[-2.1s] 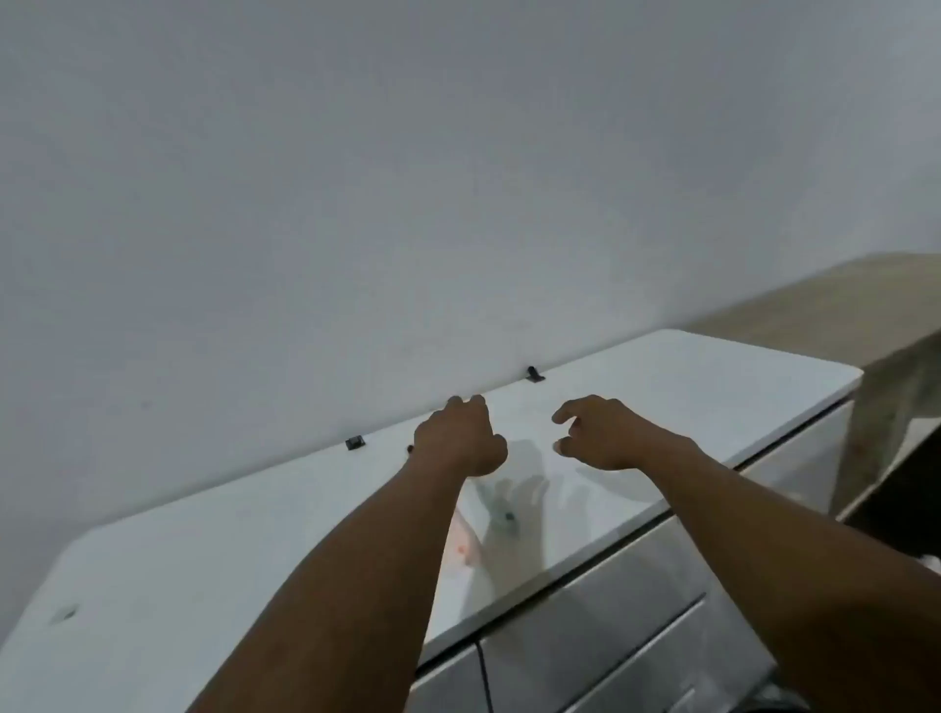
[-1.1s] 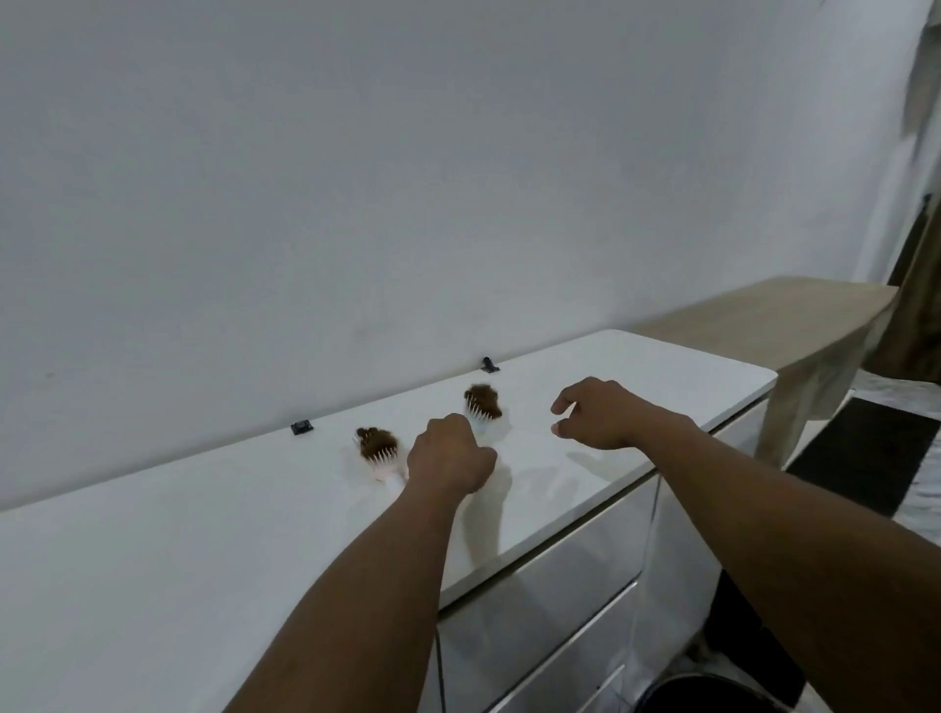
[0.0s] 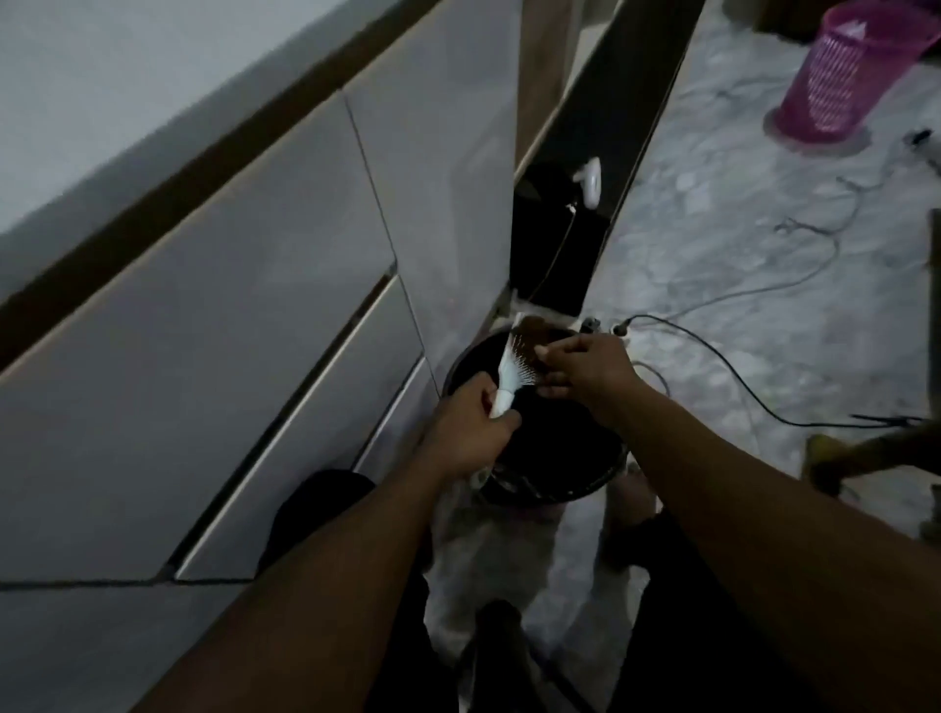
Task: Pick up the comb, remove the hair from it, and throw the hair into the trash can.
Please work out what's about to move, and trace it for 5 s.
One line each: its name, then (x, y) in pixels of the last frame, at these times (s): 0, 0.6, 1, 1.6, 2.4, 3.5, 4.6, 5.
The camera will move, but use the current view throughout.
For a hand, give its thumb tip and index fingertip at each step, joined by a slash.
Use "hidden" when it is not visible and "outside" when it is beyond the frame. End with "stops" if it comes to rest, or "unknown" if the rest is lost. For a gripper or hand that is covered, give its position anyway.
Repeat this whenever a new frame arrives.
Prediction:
light blue hairbrush: (507, 388) (517, 401) (525, 385) (525, 383) (517, 383) (530, 382) (528, 398) (518, 393)
brown hair clump: (534, 338) (537, 372) (544, 356) (551, 358) (544, 357) hidden hidden hidden
left hand: (511, 415)/(489, 414) (523, 400)/(508, 419) (531, 388)/(516, 405) (529, 387)/(517, 401) (523, 385)/(514, 401) (527, 378)/(523, 403) (527, 393)/(521, 416) (518, 391)/(513, 411)
right hand: (536, 354)/(545, 360) (549, 368)/(554, 366) (555, 351)/(555, 355) (560, 352)/(561, 359) (527, 369)/(533, 347) (546, 351)/(547, 365) (552, 366)/(556, 372) (531, 374)/(533, 389)

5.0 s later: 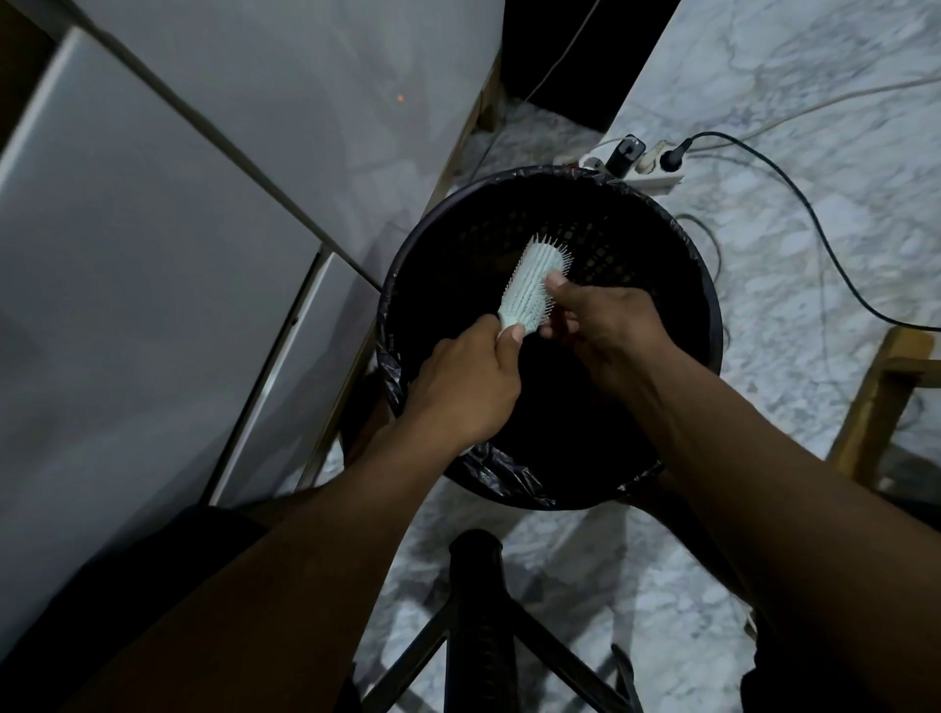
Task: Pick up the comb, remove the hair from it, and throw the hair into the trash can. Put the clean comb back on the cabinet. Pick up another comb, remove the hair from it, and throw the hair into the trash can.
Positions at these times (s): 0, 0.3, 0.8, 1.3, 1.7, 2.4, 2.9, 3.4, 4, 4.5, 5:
light blue hairbrush: (516, 320) (516, 318) (513, 324) (540, 342) (517, 323) (481, 346) hidden hidden hidden hidden hidden
left hand: (517, 321)/(506, 359) (517, 318)/(507, 358) (520, 327)/(501, 353) (542, 344)/(517, 374) (521, 323)/(506, 356) (499, 368)/(471, 385) unknown
right hand: (541, 277)/(541, 302) (550, 244)/(545, 278) (594, 234)/(579, 273) (607, 244)/(596, 263) (558, 270)/(567, 292) (547, 335)/(570, 299) unknown

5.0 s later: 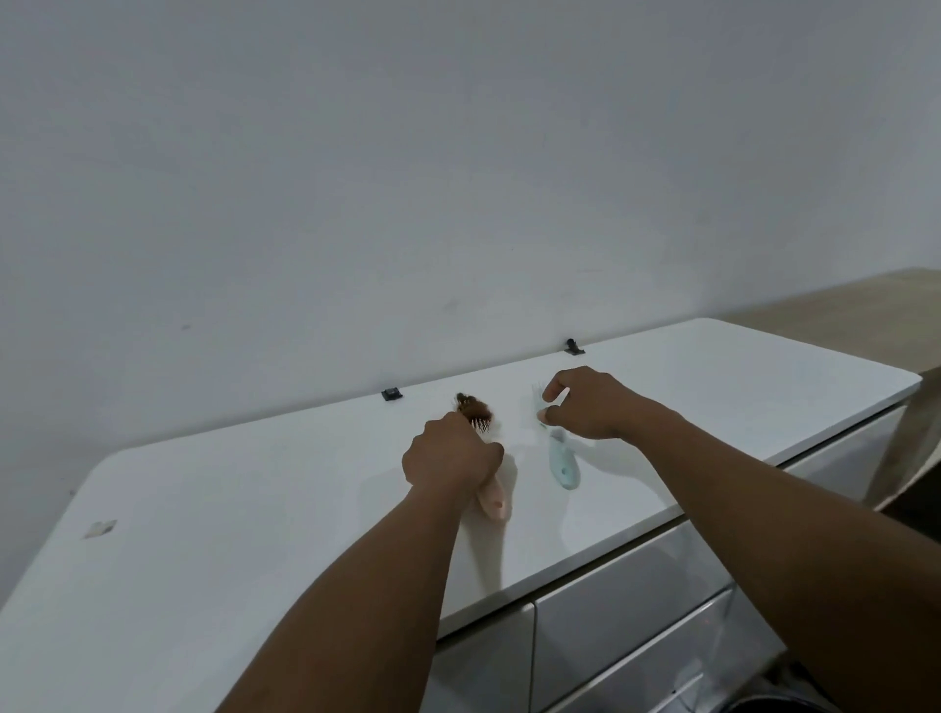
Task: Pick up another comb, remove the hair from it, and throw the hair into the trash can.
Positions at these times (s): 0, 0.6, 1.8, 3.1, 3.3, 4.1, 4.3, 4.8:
pink hairbrush: (484, 459) (650, 380) outside outside outside outside outside outside
brown hair clump with tuft: (473, 409) (646, 293) (892, 710) outside outside outside outside outside
left hand: (487, 447)/(462, 441) (662, 372)/(636, 387) outside outside outside outside outside outside
right hand: (538, 414)/(548, 400) (690, 309)/(697, 346) outside outside outside outside outside outside

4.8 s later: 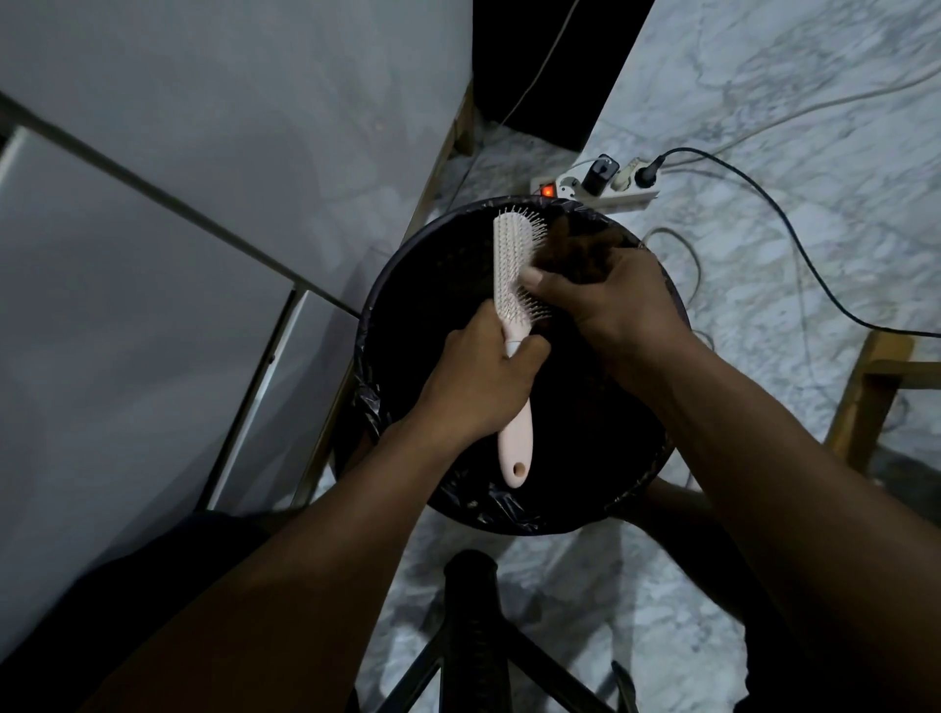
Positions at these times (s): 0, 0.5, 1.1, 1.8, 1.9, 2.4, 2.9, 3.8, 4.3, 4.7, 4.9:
pink hairbrush: (515, 345) (504, 334) (500, 328) (488, 331) (495, 332) (515, 337) (527, 343) (515, 353) (506, 352) (512, 349) (502, 346)
brown hair clump with tuft: (576, 251) (570, 246) (592, 244) (565, 274) hidden hidden hidden hidden hidden hidden hidden
left hand: (533, 333)/(525, 332) (521, 322)/(510, 327) (520, 317)/(500, 322) (508, 320)/(484, 330) (517, 323)/(496, 329) (534, 325)/(532, 320) (549, 339)/(520, 356) (540, 355)/(506, 364) (533, 351)/(503, 361) (536, 350)/(505, 361) (523, 344)/(494, 361)
right hand: (524, 277)/(533, 267) (521, 274)/(522, 265) (551, 267)/(548, 268) (524, 296)/(538, 296) (535, 249)/(554, 261) (568, 243)/(566, 267) (525, 256)/(557, 238) (563, 241)/(564, 282) (582, 243)/(568, 277) (540, 267)/(560, 317) (564, 251)/(563, 291)

